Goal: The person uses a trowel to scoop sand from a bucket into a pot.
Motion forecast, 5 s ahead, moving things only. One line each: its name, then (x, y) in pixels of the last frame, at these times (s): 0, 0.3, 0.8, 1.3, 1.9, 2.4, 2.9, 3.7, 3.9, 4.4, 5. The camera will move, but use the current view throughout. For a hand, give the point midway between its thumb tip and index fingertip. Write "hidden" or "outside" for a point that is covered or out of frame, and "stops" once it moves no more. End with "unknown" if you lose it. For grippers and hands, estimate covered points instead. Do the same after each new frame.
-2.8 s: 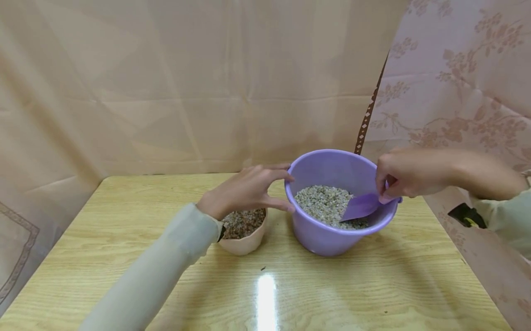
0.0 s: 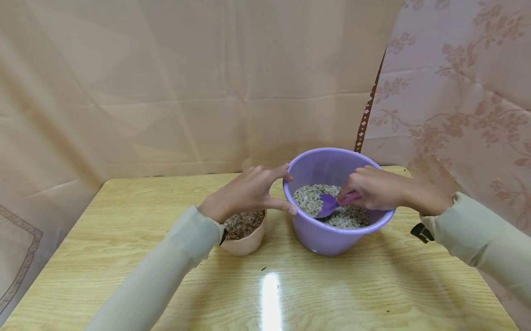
right hand: (341, 206) (341, 205) (339, 204) (339, 204) (339, 204) (341, 202) (343, 201) (345, 200) (347, 199) stops

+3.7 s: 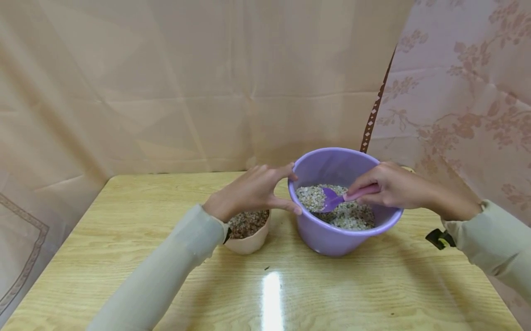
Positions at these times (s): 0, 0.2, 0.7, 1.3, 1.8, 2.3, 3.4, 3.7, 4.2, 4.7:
purple trowel with pink handle: (341, 199) (342, 197) (342, 196) (343, 195) (346, 191) (348, 187) (352, 181) (352, 177) (346, 175) (333, 178)
left hand: (300, 196) (301, 196) (301, 195) (301, 194) (302, 194) (302, 194) (299, 193) (295, 193) (274, 197) (259, 208)
right hand: (352, 201) (354, 200) (355, 200) (357, 198) (360, 195) (362, 192) (370, 185) (369, 182) (363, 180) (348, 184)

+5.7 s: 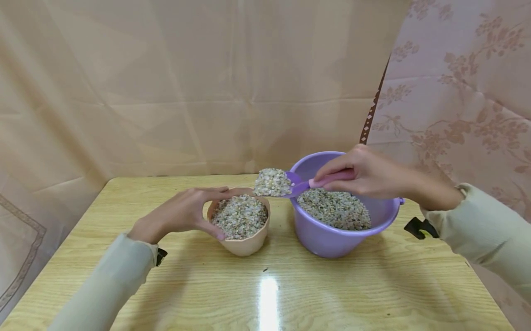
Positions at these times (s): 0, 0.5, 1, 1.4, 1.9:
purple trowel with pink handle: (306, 185) (294, 189) (286, 191) stops
left hand: (231, 216) (217, 227) stops
right hand: (320, 189) (306, 193) (296, 194) stops

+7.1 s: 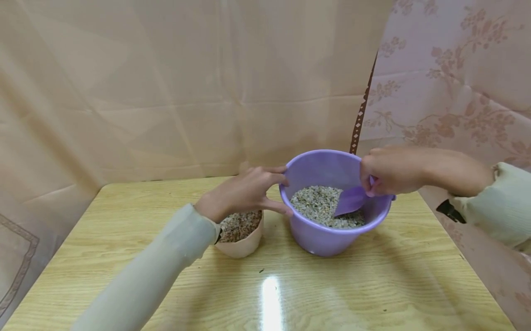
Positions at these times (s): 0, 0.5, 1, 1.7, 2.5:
purple trowel with pink handle: (363, 194) (355, 198) (350, 199) (346, 202) (338, 202)
right hand: (372, 195) (360, 195) (360, 198) (359, 204) (352, 204)

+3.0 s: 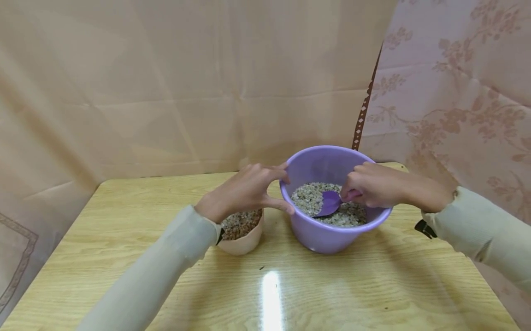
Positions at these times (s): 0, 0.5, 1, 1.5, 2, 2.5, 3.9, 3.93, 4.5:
right hand: (354, 202) (350, 203) (338, 203) (337, 202) (337, 202) (336, 203) (341, 198) stops

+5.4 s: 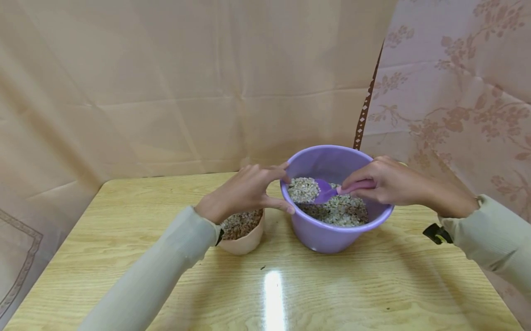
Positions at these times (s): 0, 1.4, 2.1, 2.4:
purple trowel with pink handle: (335, 191) (341, 182) (346, 176) (343, 172)
right hand: (347, 195) (353, 188) (361, 181) (359, 178)

